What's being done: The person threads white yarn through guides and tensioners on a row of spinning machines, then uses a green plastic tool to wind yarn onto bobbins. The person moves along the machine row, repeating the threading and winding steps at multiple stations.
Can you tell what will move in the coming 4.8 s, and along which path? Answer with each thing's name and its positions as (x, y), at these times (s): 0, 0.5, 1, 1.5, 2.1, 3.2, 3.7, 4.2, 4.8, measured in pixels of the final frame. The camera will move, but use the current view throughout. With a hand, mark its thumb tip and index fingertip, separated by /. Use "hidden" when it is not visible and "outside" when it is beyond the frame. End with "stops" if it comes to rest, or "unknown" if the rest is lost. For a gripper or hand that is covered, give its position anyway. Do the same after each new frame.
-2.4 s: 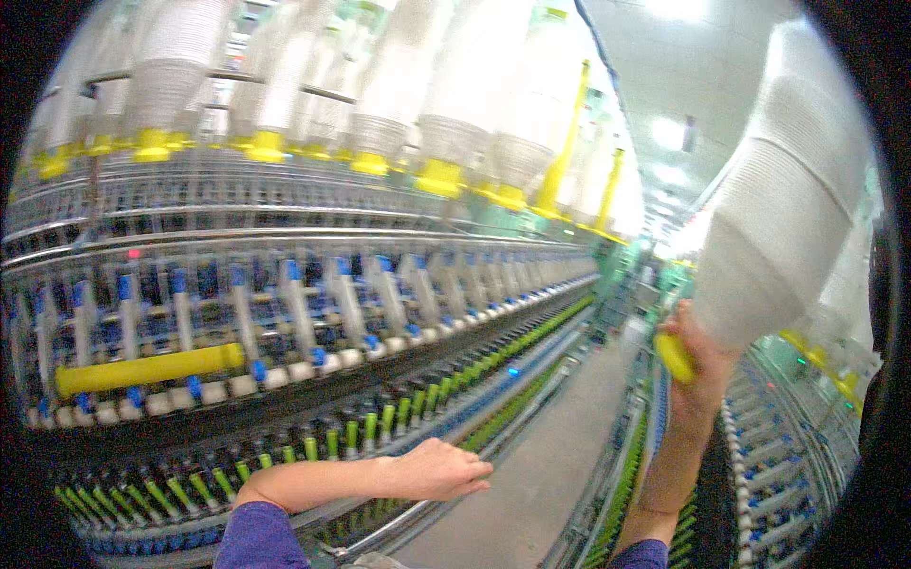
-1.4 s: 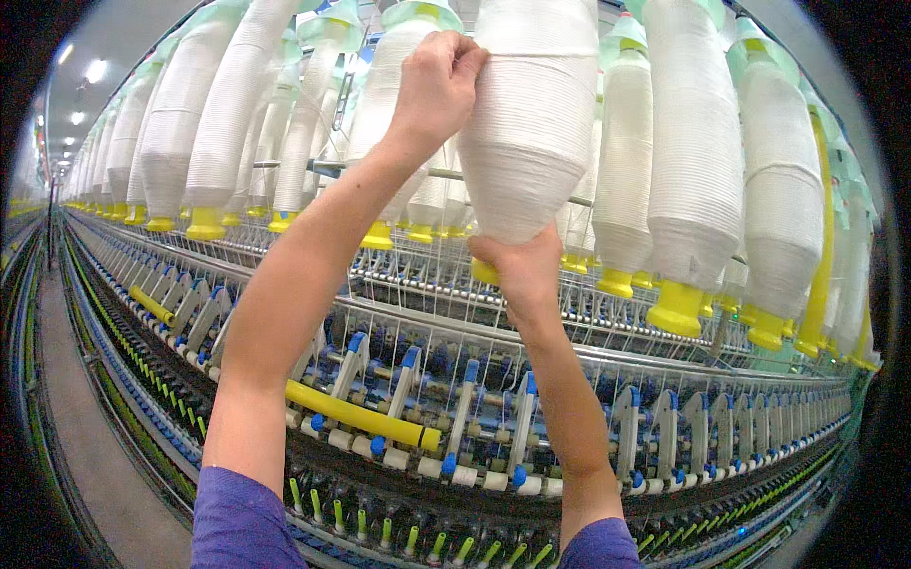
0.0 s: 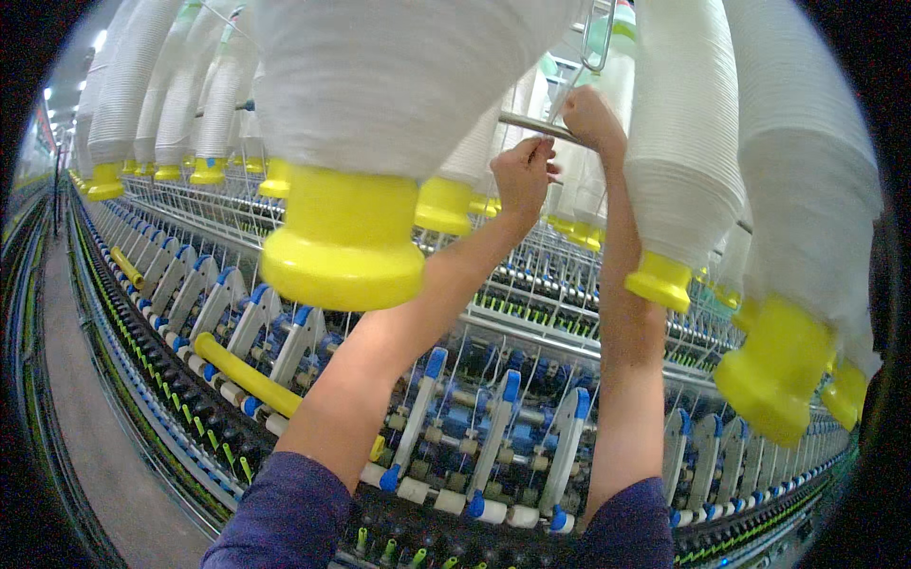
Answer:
white roving strand: (552, 125) (507, 327) (502, 400) (497, 390) (490, 365) (470, 494) (458, 529) hidden hidden
left hand: (551, 147)/(553, 144) (512, 344)/(507, 346) (488, 388)/(488, 393) (504, 376)/(501, 383) (489, 414)/(483, 417) (402, 526)/(416, 521) (402, 466)/(445, 497) outside outside
right hand: (554, 108)/(565, 104) (511, 306)/(524, 310) (507, 393)/(503, 400) (514, 398)/(536, 387) (510, 365)/(489, 373) (423, 503)/(452, 450) (507, 533)/(487, 528) outside unknown

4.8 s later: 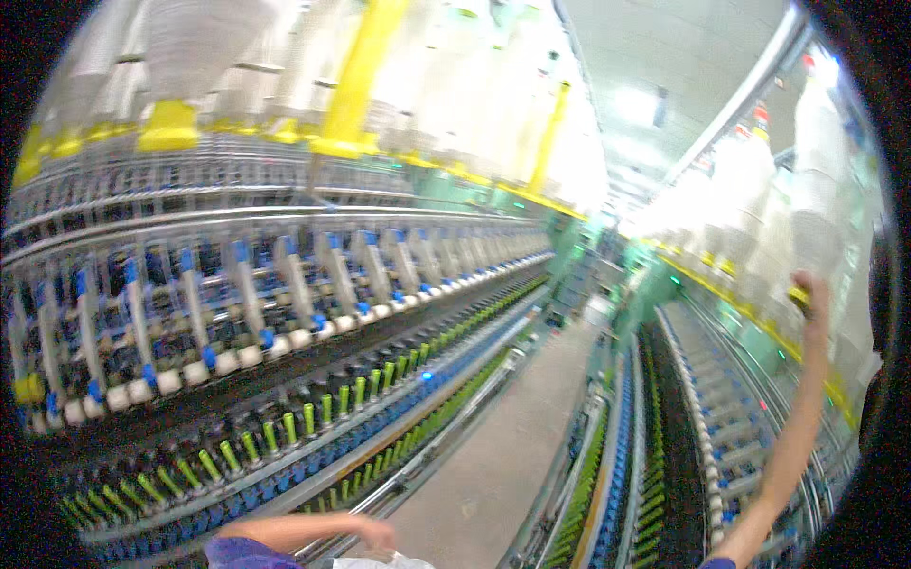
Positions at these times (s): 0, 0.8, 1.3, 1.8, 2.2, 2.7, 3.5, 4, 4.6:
large white roving bobbin on yellow tube: (817, 185) (441, 125) (357, 16) (349, 29) (292, 38) (292, 38) (292, 38) (292, 38) hidden
empty yellow tube: (360, 71) (225, 234) (147, 350) (158, 344) stops
white roving strand: hidden hidden hidden outside (301, 125) (325, 18) (258, 179) (270, 226) (276, 285)
left hand: (385, 555)/(383, 554) (249, 207)/(240, 165) (183, 330)/(174, 307) outside (300, 130)/(314, 109) (382, 49)/(363, 20) (264, 195)/(256, 195) (274, 234)/(274, 235) (259, 264)/(257, 253)
right hand: (801, 268)/(798, 273) (391, 274)/(412, 238) (296, 100)/(339, 71) (287, 124)/(292, 107) (322, 83)/(317, 70) (302, 29)/(312, 22) (256, 160)/(256, 168) (276, 210)/(282, 213) (283, 261)/(282, 274)

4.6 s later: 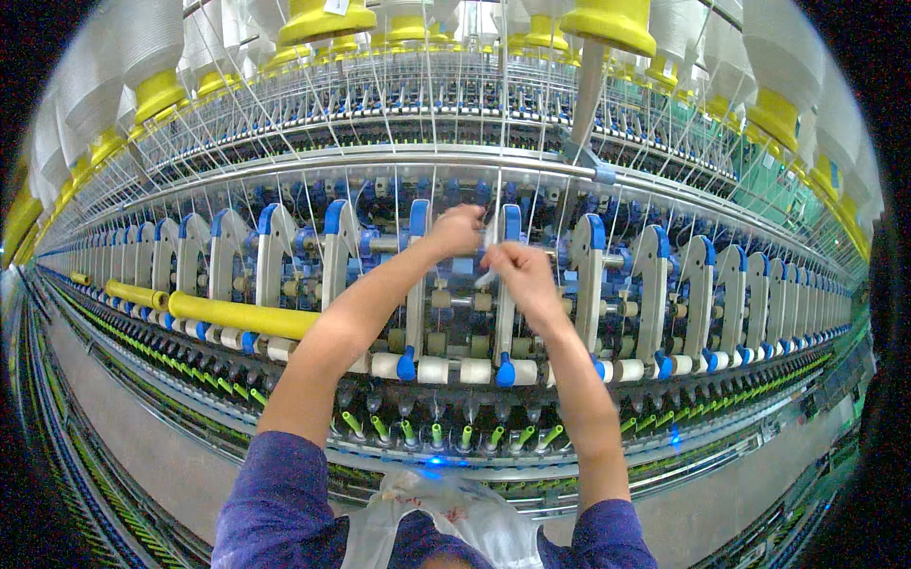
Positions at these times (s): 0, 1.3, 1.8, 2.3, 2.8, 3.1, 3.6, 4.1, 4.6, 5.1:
white roving strand: (487, 273) (543, 357) (541, 384) (491, 425) hidden hidden hidden hidden hidden hidden
left hand: (480, 230)/(484, 213) (482, 281)/(479, 284) (481, 283)/(479, 283) (475, 440)/(472, 424) (397, 552)/(397, 554) (395, 552)/(396, 552) (461, 458)/(460, 465) (457, 443)/(461, 444) (456, 374)/(432, 367) (455, 370)/(444, 359)
right hand: (492, 249)/(488, 266) (559, 359)/(542, 376) (558, 381)/(541, 406) (529, 424)/(488, 420) (442, 403)/(445, 398) (494, 516)/(498, 517) (495, 441)/(500, 429) (535, 558)/(537, 556) (558, 564)/(560, 559) (555, 531)/(554, 531)

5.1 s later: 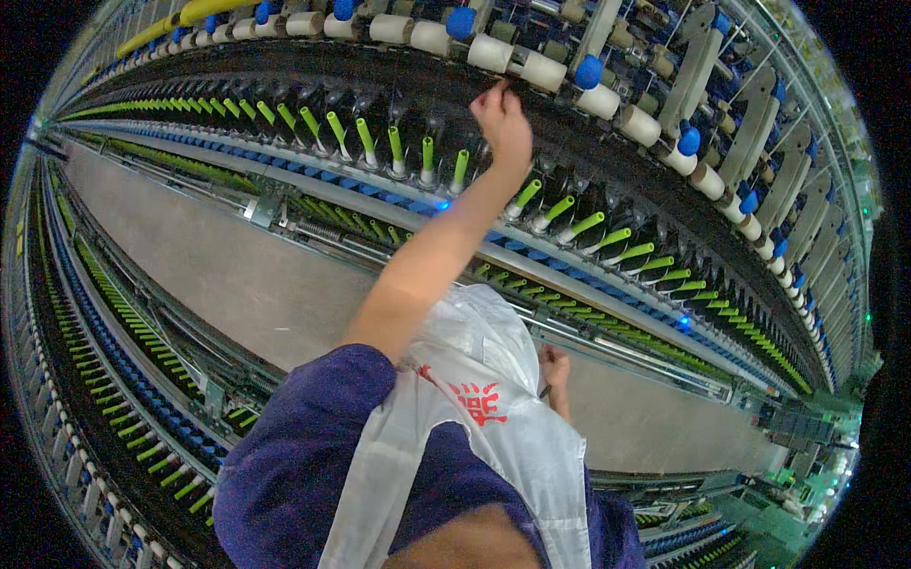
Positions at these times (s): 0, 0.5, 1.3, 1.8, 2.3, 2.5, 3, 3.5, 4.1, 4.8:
left hand: (509, 96)/(499, 84) (463, 181)/(464, 178) (501, 152)/(495, 105) (395, 263)/(398, 264) (411, 286)/(416, 289) (386, 275)/(387, 278) (472, 108)/(491, 132) (493, 92)/(496, 101) (477, 97)/(481, 97) (472, 85)/(478, 78)
right hand: (543, 349)/(542, 350) (482, 349)/(478, 336) (449, 326)/(447, 319) (425, 299)/(423, 293) (386, 304)/(388, 303) (400, 306)/(396, 304) (493, 104)/(483, 106) (514, 87)/(505, 95) (497, 96)/(481, 108) (494, 97)/(489, 89)

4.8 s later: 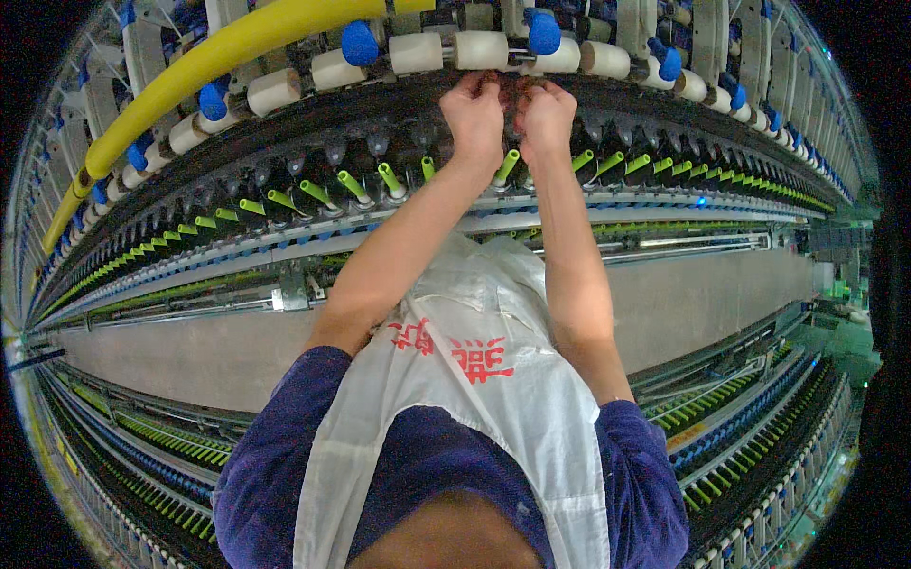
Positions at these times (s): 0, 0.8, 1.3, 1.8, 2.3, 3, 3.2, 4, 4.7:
small metal hook tool: hidden (522, 113) (558, 129) hidden hidden (533, 79) (535, 74) (591, 129) (603, 227)
white fiber tuft: hidden (534, 94) (519, 154) (507, 124) (517, 97) (487, 190) (483, 180) (528, 173) hidden
left hand: (496, 80)/(496, 70) (518, 97)/(511, 89) (524, 103)/(520, 123) (490, 68)/(488, 65) (526, 112)/(524, 106) (477, 126)/(468, 149) (481, 121)/(490, 113) (539, 119)/(534, 117) (501, 317)/(498, 322)
right hand: (527, 86)/(519, 79) (527, 113)/(524, 129) (561, 142)/(558, 132) (509, 75)/(506, 69) (529, 134)/(529, 139) (530, 77)/(536, 75) (532, 77)/(535, 76) (603, 141)/(590, 139) (500, 348)/(501, 351)

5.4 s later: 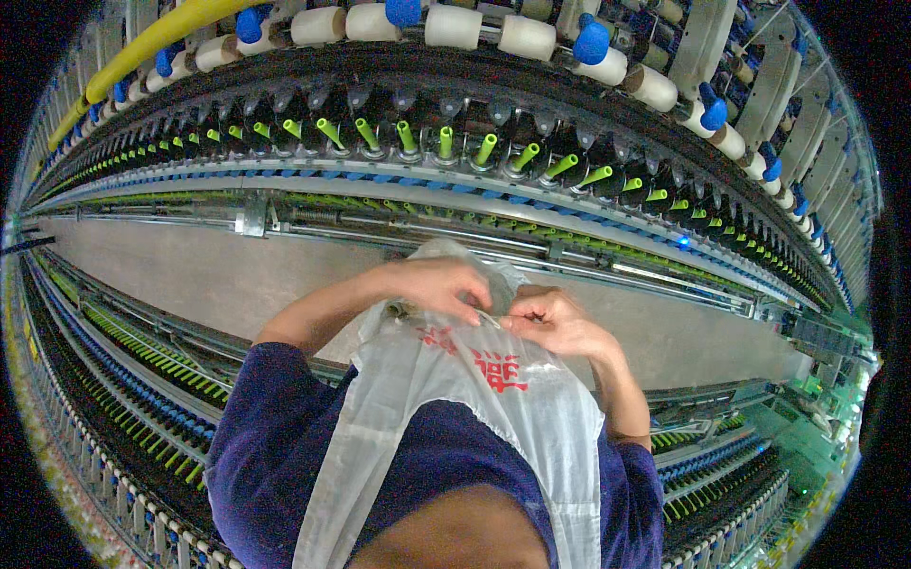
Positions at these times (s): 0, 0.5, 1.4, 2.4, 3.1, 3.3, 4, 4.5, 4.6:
green bobbin with white yarn: (485, 151) (485, 151) (485, 151) (496, 145) (413, 103) (421, 108) (414, 247) (295, 218) (289, 220)
left hand: (475, 315)/(486, 305) (441, 313)/(451, 308) (319, 280)/(318, 269) (507, 150)/(498, 134) (430, 116)/(440, 83) (442, 124)/(448, 90) (404, 256)/(416, 239) (289, 208)/(292, 198) (287, 208)/(290, 200)
right hand: (506, 327)/(520, 327) (593, 231)/(584, 233) (472, 255)/(472, 241) (438, 214)/(437, 208) (528, 174)/(509, 161) (500, 165)/(498, 140) (589, 141)/(579, 142) (468, 188)/(469, 168) (466, 190)/(467, 170)

